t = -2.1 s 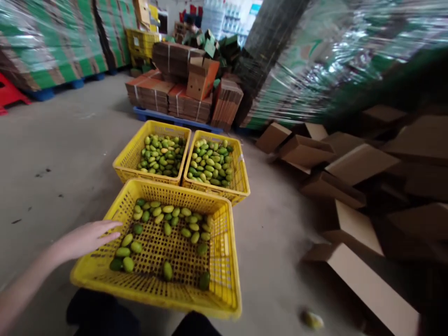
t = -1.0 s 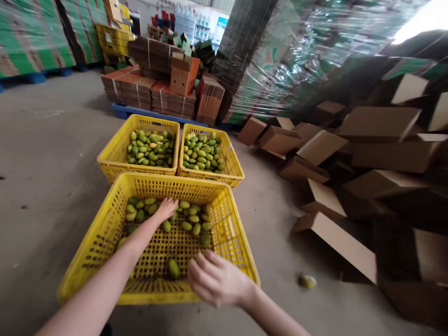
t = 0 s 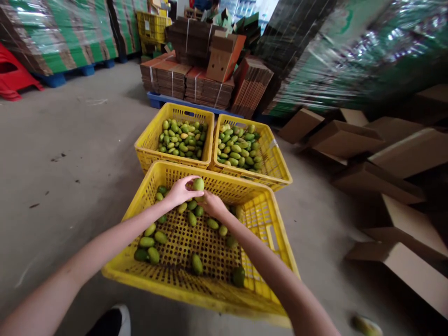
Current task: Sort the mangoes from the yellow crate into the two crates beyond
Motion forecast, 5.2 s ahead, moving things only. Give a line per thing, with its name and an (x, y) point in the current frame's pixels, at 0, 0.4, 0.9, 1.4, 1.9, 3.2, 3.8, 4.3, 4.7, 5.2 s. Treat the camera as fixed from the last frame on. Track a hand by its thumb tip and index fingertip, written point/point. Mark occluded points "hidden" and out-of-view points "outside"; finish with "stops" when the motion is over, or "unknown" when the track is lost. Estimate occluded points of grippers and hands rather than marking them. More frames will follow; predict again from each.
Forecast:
small green mango: (199, 185) (210, 202) (211, 207) (210, 207) (210, 212) (212, 204) (213, 206) (212, 203) (209, 203) (213, 209)
yellow-green mango: hidden (232, 212) (227, 210) (223, 213) (222, 219) (224, 210) (225, 212) (225, 209) (222, 208) (228, 212)
left hand: (204, 193)/(201, 177) (215, 211)/(216, 193) (212, 216)/(212, 203) (208, 213)/(211, 204) (213, 203)/(207, 218) (212, 205)/(214, 199) (211, 208)/(211, 203) (209, 209)/(207, 198) (207, 204)/(209, 201) (212, 213)/(211, 207)
right hand: (198, 201)/(198, 195) (225, 214)/(231, 206) (223, 216)/(227, 206) (222, 218)/(223, 205) (223, 208)/(216, 215) (230, 215)/(225, 201) (225, 217)/(224, 205) (230, 214)/(231, 209) (230, 213)/(225, 206) (224, 217)/(223, 210)

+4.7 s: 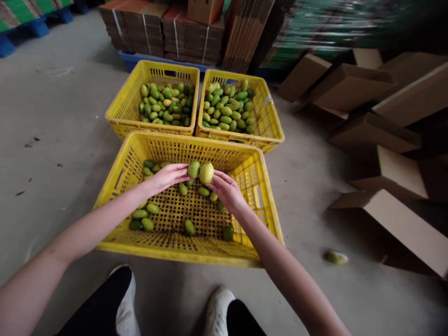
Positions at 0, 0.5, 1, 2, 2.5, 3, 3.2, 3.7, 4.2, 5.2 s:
small green mango: (194, 170) (198, 176) (191, 174) (185, 175) (187, 175) (191, 180) (195, 177) (196, 175) (185, 175) hidden
yellow-green mango: (206, 174) (212, 176) (208, 176) (214, 182) (215, 178) (213, 179) (209, 180) (210, 178) (219, 185) hidden
left hand: (191, 171)/(194, 168) (196, 179)/(196, 174) (190, 170)/(193, 171) (185, 169)/(191, 172) (183, 162)/(193, 181) (197, 176)/(194, 178) (200, 187)/(194, 172) (198, 182)/(198, 168) (188, 167)/(196, 172) (177, 177)/(179, 178)
right hand: (214, 176)/(210, 172) (207, 180)/(208, 175) (213, 175)/(211, 174) (215, 178)/(206, 177) (222, 165)/(206, 180) (210, 175)/(211, 177) (202, 187)/(209, 174) (209, 183)/(208, 170) (218, 174)/(216, 176) (205, 214)/(205, 216)

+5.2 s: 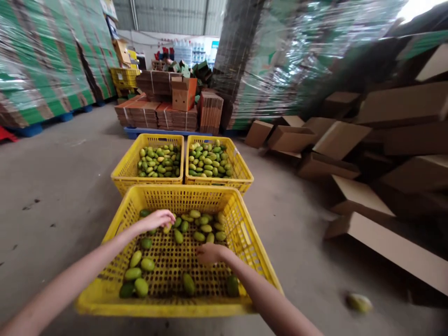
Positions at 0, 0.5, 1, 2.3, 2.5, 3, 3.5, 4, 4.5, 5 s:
plump green mango: hidden hidden hidden (173, 218) (173, 220) (168, 208) (168, 205) (179, 215) (180, 218) (181, 220)
oval light green mango: hidden hidden hidden (176, 252) (176, 252) (188, 267) (190, 245) (192, 214) (190, 219) (190, 220)
left hand: (172, 221)/(174, 222) (178, 253)/(181, 248) unknown
right hand: (201, 261)/(202, 265) (197, 218)/(200, 224) (208, 221)/(207, 215) (172, 221)/(168, 218) (169, 224)/(166, 219) (185, 264)/(193, 262) unknown

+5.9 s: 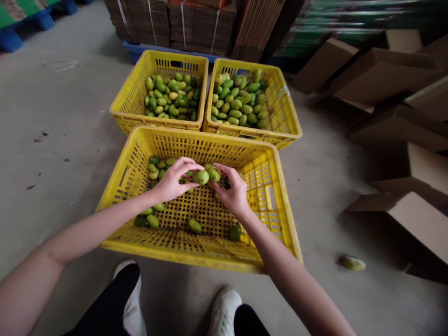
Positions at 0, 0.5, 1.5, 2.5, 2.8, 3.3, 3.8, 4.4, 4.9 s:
plump green mango: (201, 177) (198, 171) (183, 176) (180, 177) (180, 178) (180, 175) (178, 176) (185, 172) (191, 174)
oval light green mango: (214, 175) (210, 172) (218, 182) (212, 182) (217, 183) (217, 189) (218, 188) (210, 183) (204, 188)
left hand: (199, 184)/(202, 171) (195, 170)/(196, 164) (187, 162)/(190, 171) (185, 163)/(186, 167) (177, 164)/(187, 171) (180, 165)/(186, 170) (180, 166)/(186, 174) (182, 166)/(190, 174) (194, 169)/(192, 171)
right hand: (210, 180)/(212, 169) (212, 175)/(215, 171) (218, 167)/(214, 178) (211, 175)/(209, 176) (217, 166)/(213, 177) (212, 169)/(209, 180) (218, 173)/(213, 181) (212, 175)/(205, 180) (204, 180)/(203, 185)

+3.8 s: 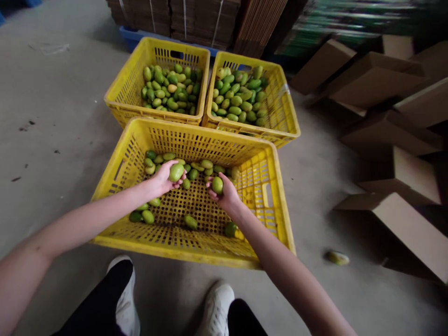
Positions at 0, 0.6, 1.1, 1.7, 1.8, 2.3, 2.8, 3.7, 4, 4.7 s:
plump green mango: (176, 172) (184, 168) (191, 170) (195, 172) (195, 168) (195, 164) (194, 169) stops
oval light green mango: (217, 185) (210, 179) (204, 184) (207, 177) (207, 174) (207, 170) (206, 171) (206, 173) (206, 178) (205, 176)
left hand: (179, 162)/(185, 169) (181, 161)/(189, 170) (194, 165)/(191, 167) (199, 183)/(200, 167) (198, 176)/(195, 161) (189, 161)/(192, 161) (192, 166)/(194, 167) (189, 164)/(191, 164) (196, 169)/(197, 169) (197, 173)/(199, 169)
right hand: (217, 169)/(212, 177) (211, 171)/(204, 177) (203, 176)/(202, 181) (199, 181)/(207, 172) (200, 180)/(208, 170) (211, 174)/(213, 165) (208, 173)/(208, 169) (211, 173)/(209, 170) (210, 171)/(205, 172) (205, 179)/(207, 172)

